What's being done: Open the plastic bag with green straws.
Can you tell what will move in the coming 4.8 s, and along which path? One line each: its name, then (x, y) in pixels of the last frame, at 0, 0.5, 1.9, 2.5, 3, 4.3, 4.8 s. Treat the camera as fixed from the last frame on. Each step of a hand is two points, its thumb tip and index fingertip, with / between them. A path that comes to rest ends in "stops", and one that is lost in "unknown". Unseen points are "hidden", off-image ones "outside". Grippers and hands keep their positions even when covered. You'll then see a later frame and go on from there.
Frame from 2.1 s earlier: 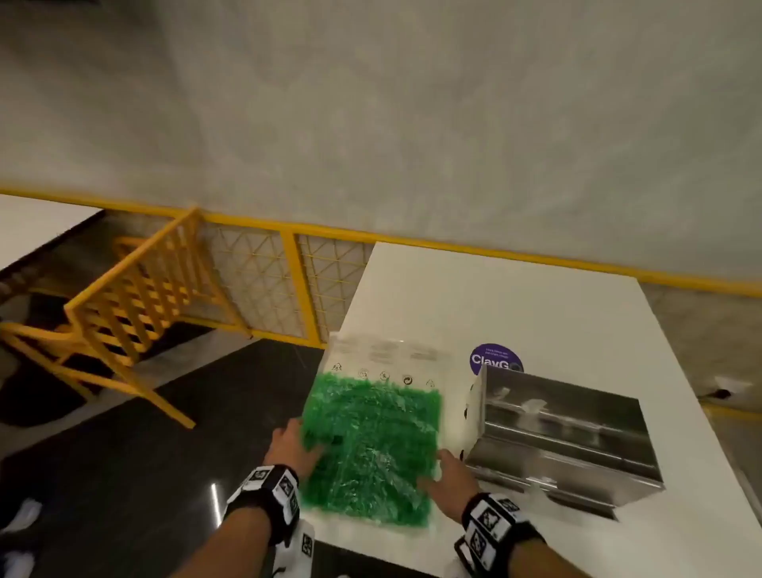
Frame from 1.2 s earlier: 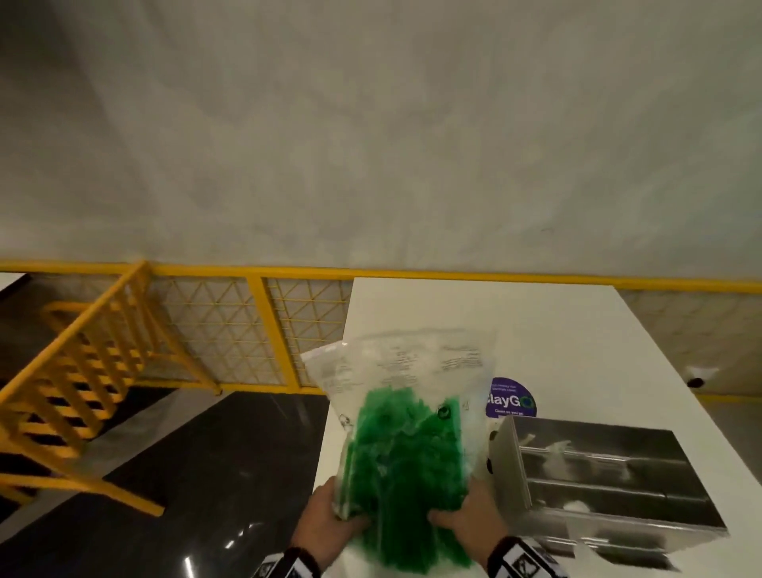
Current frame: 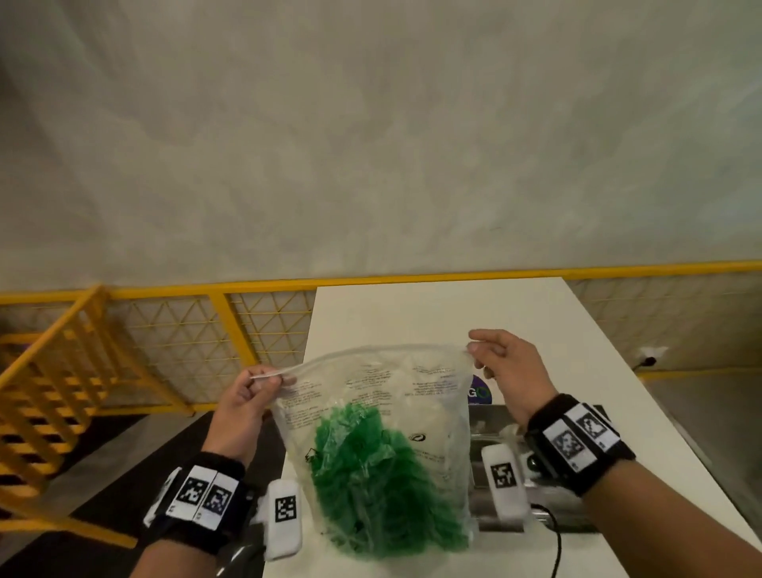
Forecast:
clear plastic bag: (381, 443) (382, 440) (422, 440) (403, 449) (394, 449) (406, 490) (405, 494)
bundle of green straws: (381, 486) (415, 504) (410, 474) (401, 476) (392, 468) (385, 476) (387, 478)
left hand: (277, 379)/(281, 377) (448, 355)/(452, 326) (325, 366)/(325, 368) (396, 503)/(376, 445) (382, 475)/(376, 450) (375, 529)/(375, 468) unknown
right hand: (471, 345)/(468, 334) (448, 364)/(449, 344) (543, 368)/(560, 343) (438, 430)/(429, 412) (393, 489)/(387, 458) (379, 522)/(394, 501) unknown

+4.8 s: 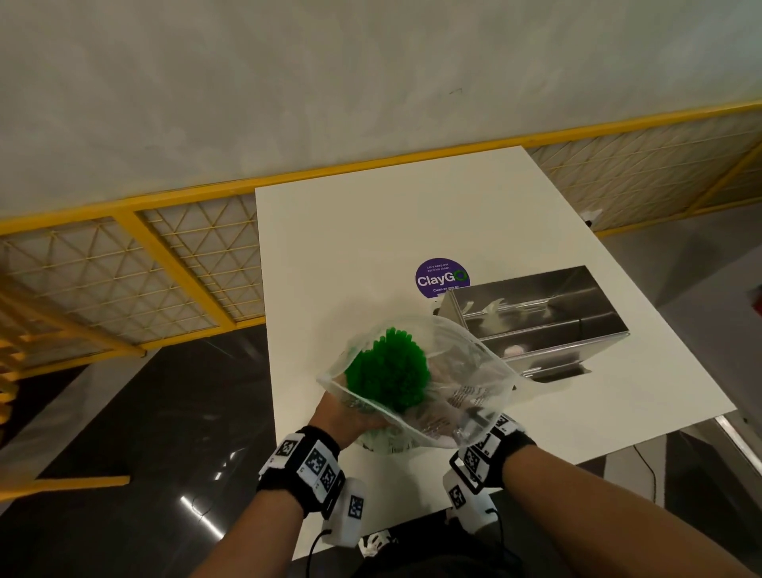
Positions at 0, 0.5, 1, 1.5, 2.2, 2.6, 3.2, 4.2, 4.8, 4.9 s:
clear plastic bag: (413, 383) (413, 386) (388, 401) (399, 402) (404, 402) (408, 413) (414, 430) (417, 441) (415, 440) (415, 429)
bundle of green straws: (392, 374) (395, 375) (386, 380) (396, 378) (399, 382) (393, 376) (393, 379) (395, 390) (396, 371) (398, 351)

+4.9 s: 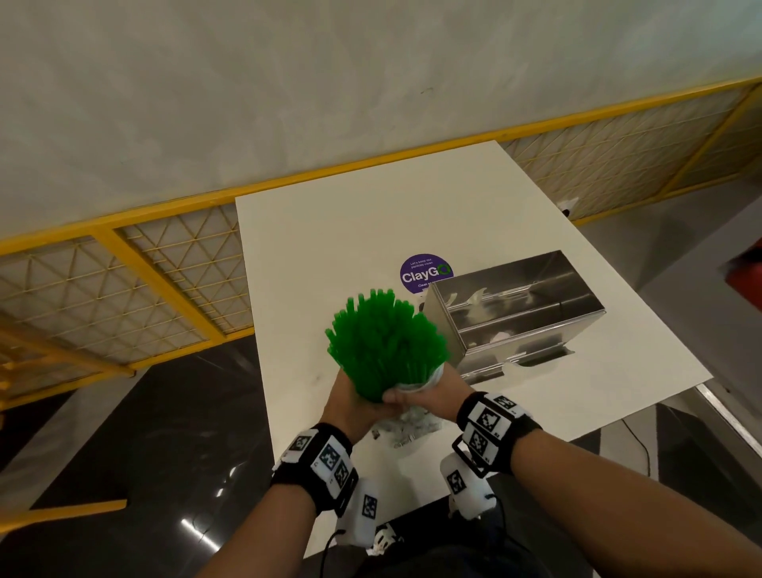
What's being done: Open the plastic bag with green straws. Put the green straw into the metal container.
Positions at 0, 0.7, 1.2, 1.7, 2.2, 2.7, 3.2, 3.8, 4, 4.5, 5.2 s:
clear plastic bag: (407, 420) (424, 354) (381, 295) (382, 305) (437, 282) (455, 308) (453, 270) (397, 266) (404, 258) (398, 246) (311, 261)
bundle of green straws: (385, 346) (474, 264) (509, 277) (521, 290) (517, 293) (469, 297) (446, 299) (447, 300) (442, 301) (451, 299) (449, 303)
left hand: (394, 417)/(384, 371) (432, 319)/(418, 264) (473, 298)/(465, 265) (483, 305)/(479, 276) (547, 286)/(532, 228) (461, 325)/(422, 260) (421, 250)/(413, 186) (371, 330)/(330, 322) (393, 302)/(372, 290) (363, 293)/(351, 281) (239, 301)/(227, 293)
right hand: (383, 402)/(384, 361) (437, 309)/(440, 282) (482, 303)/(473, 300) (575, 297)/(572, 286) (500, 329)/(488, 280) (502, 328)/(487, 275) (488, 336)/(479, 279) (486, 334)/(476, 274) (474, 331)/(466, 293) (484, 338)/(477, 275) (484, 336)/(479, 274)

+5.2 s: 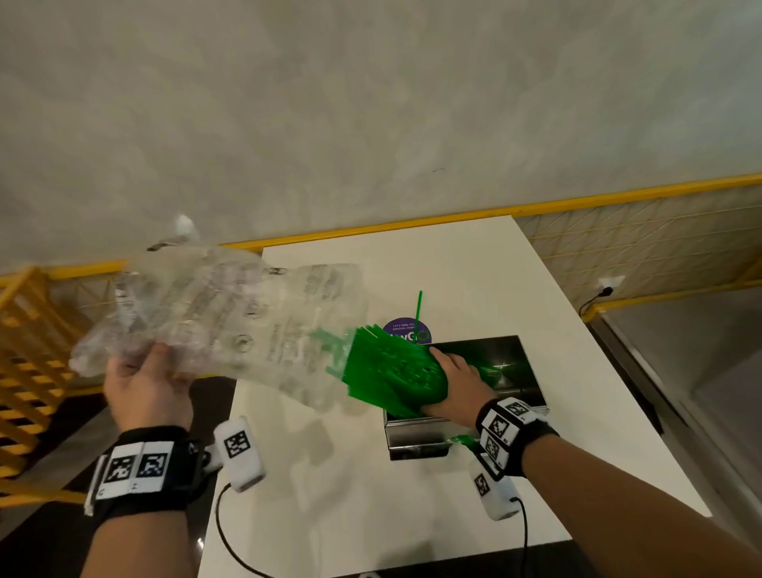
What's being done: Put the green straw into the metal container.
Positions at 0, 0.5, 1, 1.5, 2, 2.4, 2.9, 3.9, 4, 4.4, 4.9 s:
clear plastic bag: (226, 319) (248, 390) (266, 414) (284, 406) stops
left hand: (166, 344)/(152, 337) (181, 407)/(172, 408) (215, 417)/(211, 401) (277, 435)/(241, 408) (243, 462)/(241, 419) (270, 378)/(246, 355) (375, 353)/(351, 330) (356, 338)/(344, 317) (337, 328)/(326, 309) (403, 356)/(377, 326) (391, 366)/(377, 344)
right hand: (419, 411)/(431, 347) (420, 410)/(432, 347) (421, 410)/(433, 347) (425, 414)/(436, 348) (422, 412)/(433, 347) (445, 412)/(445, 340) (435, 393)/(425, 338) (411, 419)/(423, 348) (412, 417)/(426, 343) (408, 403)/(417, 345) (418, 401)/(405, 350)

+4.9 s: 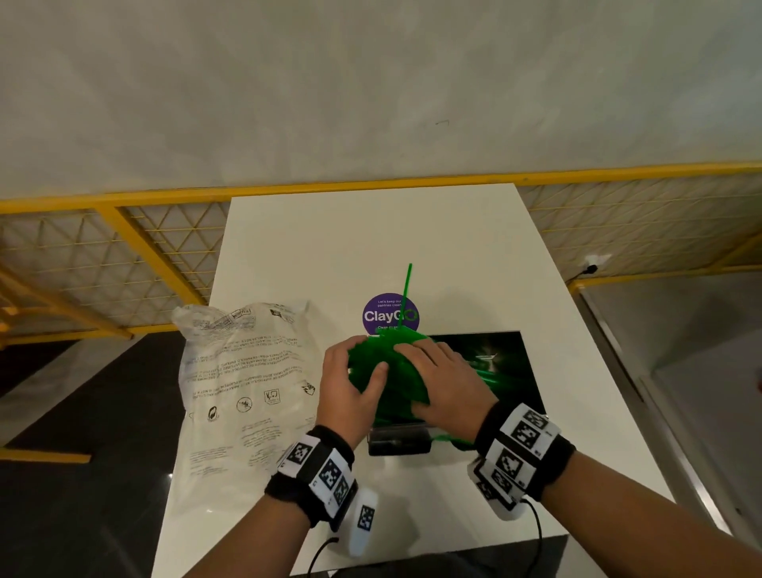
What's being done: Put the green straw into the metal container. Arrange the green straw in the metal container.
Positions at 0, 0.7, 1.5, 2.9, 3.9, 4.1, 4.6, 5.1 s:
bundle of green straws: (396, 372) (436, 378) (422, 371) (422, 379) (419, 376) (411, 373) stops
left hand: (380, 364)/(365, 338) (415, 375)/(400, 347) (411, 374)/(397, 352) (404, 372)/(397, 348) (399, 355)/(363, 323) (394, 351)/(368, 331) (390, 340)/(380, 331) (375, 342)/(375, 322)
right hand: (407, 403)/(395, 344) (456, 367)/(440, 309) (429, 305)/(396, 292) (484, 375)/(472, 368) (454, 415)/(448, 347) (441, 417)/(443, 351) (441, 408)/(435, 350) (441, 404)/(430, 347)

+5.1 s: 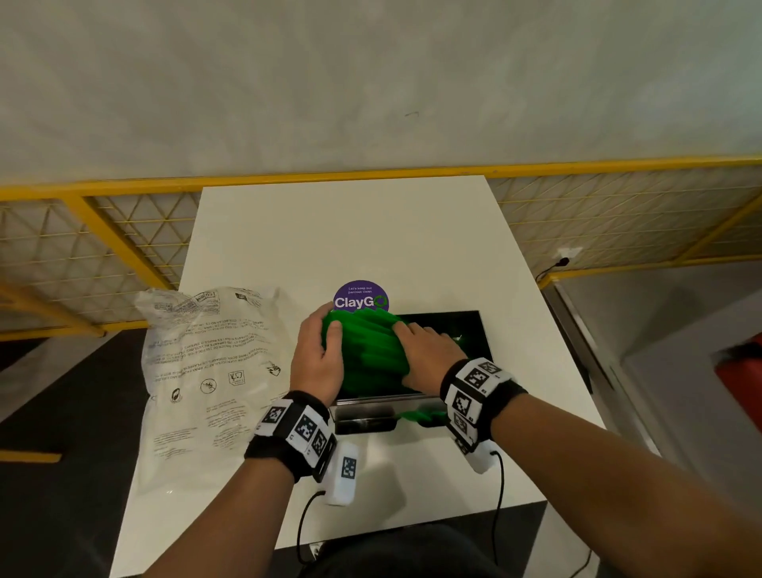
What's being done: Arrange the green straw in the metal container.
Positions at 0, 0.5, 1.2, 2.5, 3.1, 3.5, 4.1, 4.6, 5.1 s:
bundle of green straws: (369, 352) (370, 349) (373, 344) (384, 345) (389, 348) (391, 349) (400, 353) (392, 356) (391, 355)
left hand: (335, 319)/(336, 301) (296, 305)/(313, 286) (282, 309)/(322, 290) (364, 343)/(343, 300) (391, 381)/(387, 324) (382, 369)/(376, 328) (383, 377)/(394, 310) (362, 394)/(389, 320) (362, 380)/(378, 318)
right hand: (403, 380)/(393, 326) (398, 385)/(398, 335) (374, 395)/(372, 359) (397, 383)/(398, 344) (429, 388)/(415, 332) (421, 378)/(417, 345) (433, 379)/(427, 317) (419, 384)/(408, 332) (421, 377)/(409, 325)

